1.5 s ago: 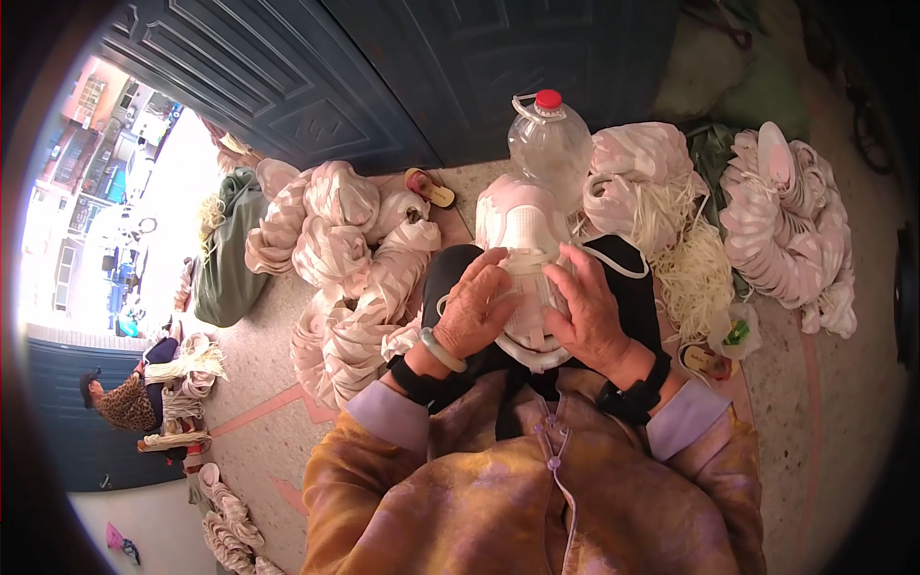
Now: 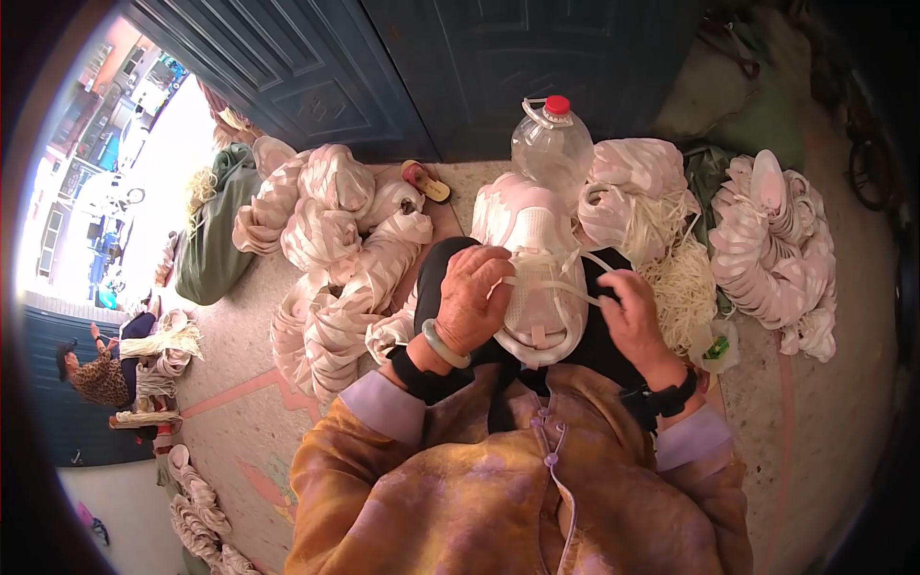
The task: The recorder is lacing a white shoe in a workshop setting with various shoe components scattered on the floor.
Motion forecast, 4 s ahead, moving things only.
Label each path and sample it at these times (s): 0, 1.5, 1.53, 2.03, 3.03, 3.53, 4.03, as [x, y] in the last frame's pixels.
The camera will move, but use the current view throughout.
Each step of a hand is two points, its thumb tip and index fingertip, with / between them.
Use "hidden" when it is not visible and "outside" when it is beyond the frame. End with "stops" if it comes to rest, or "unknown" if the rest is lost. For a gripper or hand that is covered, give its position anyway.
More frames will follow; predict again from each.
left hand: [502, 286]/[510, 272] [473, 253]/[477, 244] [475, 254]/[478, 246] [508, 288]/[504, 266] [507, 313]/[512, 288] [509, 314]/[506, 295] [548, 291]/[551, 285]
right hand: [609, 301]/[606, 283] [675, 338]/[672, 332] [677, 338]/[674, 333] [684, 355]/[685, 354] [613, 303]/[617, 306] [607, 303]/[614, 300] [552, 316]/[569, 268]

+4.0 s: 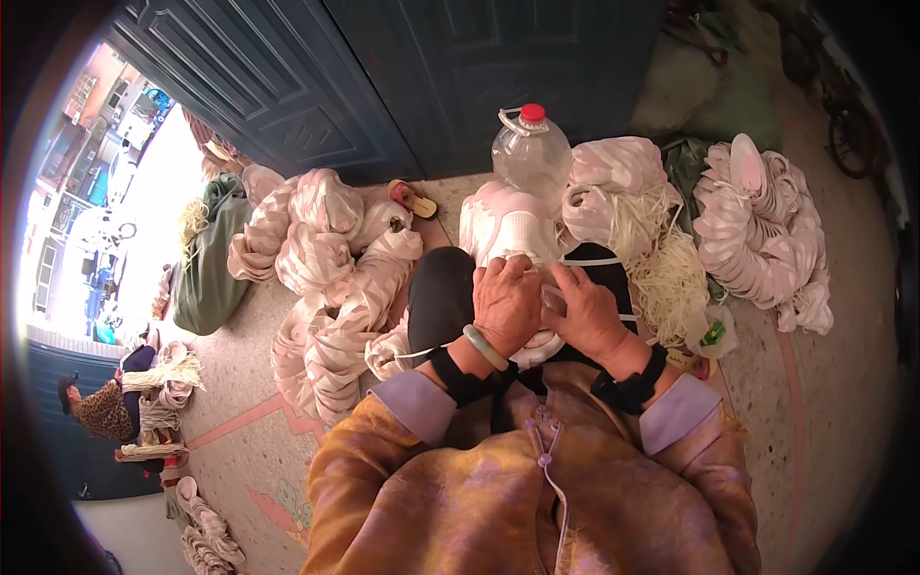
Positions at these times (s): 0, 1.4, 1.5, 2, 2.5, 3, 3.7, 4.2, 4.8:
white shoelace: [546, 267] [522, 287] [513, 290] [520, 285] [527, 271] [529, 268] [532, 271] stops
left hand: [536, 289]/[538, 283] [398, 317]/[401, 309] [331, 334]/[332, 326] [446, 298]/[442, 287] [490, 300]/[480, 299] [499, 309]/[496, 307] [505, 327]/[495, 328] [473, 361]/[468, 362] [502, 354]/[511, 341]
right hand: [543, 314]/[554, 265] [561, 305]/[563, 265] [559, 307]/[555, 273] [553, 309]/[556, 277] [552, 268]/[545, 266] [552, 270]/[554, 273] [556, 254]/[549, 263] [555, 260]/[547, 255] [513, 306]/[496, 317]

